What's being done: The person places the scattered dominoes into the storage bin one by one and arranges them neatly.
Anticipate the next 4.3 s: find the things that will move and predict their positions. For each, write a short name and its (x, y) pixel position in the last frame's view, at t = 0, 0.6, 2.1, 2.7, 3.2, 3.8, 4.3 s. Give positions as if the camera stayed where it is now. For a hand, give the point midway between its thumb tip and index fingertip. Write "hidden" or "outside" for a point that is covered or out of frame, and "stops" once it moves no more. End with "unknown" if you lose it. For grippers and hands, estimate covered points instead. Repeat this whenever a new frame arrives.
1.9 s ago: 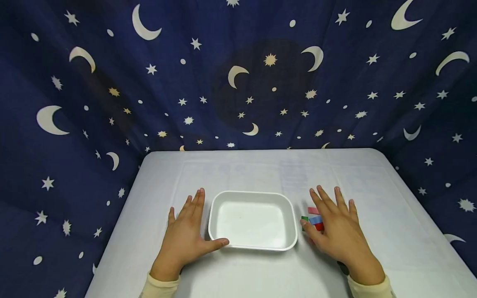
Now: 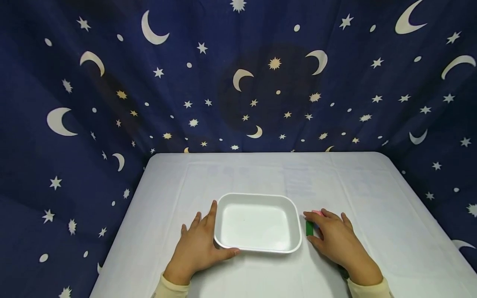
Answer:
green domino: (309, 228) (310, 225) (266, 201) (240, 201) (230, 210) stops
right hand: (314, 228) (316, 221) (273, 200) (245, 201) (236, 211) (233, 215) (234, 216)

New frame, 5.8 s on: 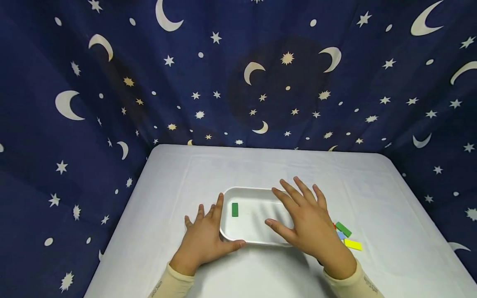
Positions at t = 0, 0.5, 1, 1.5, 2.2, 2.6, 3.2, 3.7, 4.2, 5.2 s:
right hand: (279, 207) (304, 221) (326, 214) (334, 207) (331, 212) (331, 221) (336, 223) stops

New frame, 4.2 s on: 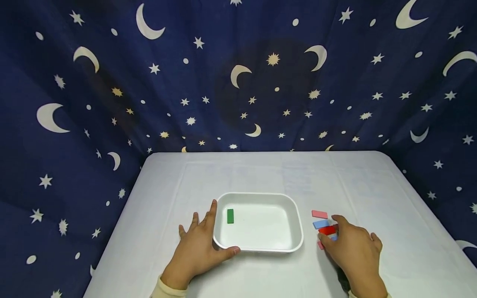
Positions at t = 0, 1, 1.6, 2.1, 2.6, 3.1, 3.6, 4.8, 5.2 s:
red domino: (327, 230) (325, 227) (322, 226) (319, 226) (316, 222) (312, 214) (305, 214) (269, 198) (251, 200)
right hand: (336, 229) (335, 226) (330, 224) (328, 226) (325, 222) (322, 215) (315, 216) (280, 199) (261, 201)

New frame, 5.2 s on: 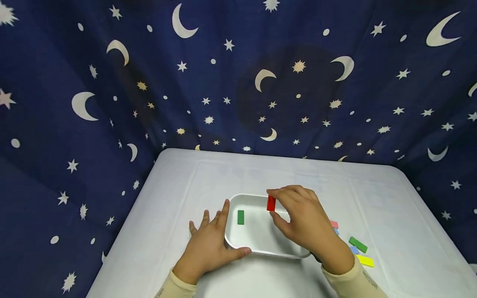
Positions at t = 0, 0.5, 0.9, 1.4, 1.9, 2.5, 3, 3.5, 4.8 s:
red domino: (271, 203) (255, 208) (250, 213) (249, 216) (247, 216) stops
right hand: (279, 204) (259, 209) (257, 216) (257, 216) (253, 216) (251, 216) stops

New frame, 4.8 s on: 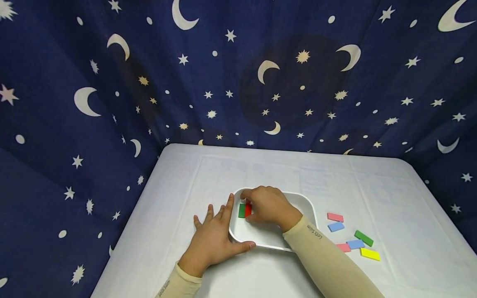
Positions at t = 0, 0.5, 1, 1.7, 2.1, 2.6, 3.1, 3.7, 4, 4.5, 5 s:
right hand: (253, 210) (253, 210) (252, 212) (260, 210) (278, 216) (298, 227) (315, 232) (330, 229) (328, 228) (328, 227) (339, 219)

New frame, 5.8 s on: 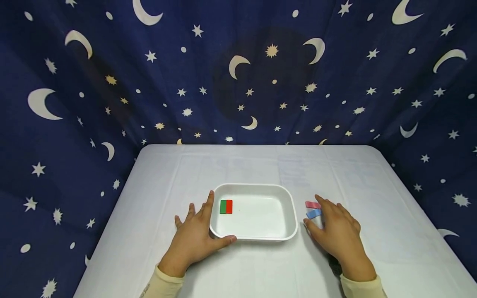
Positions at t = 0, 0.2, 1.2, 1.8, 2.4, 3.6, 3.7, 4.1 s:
right hand: (319, 209) (318, 212) (320, 216) (321, 217) stops

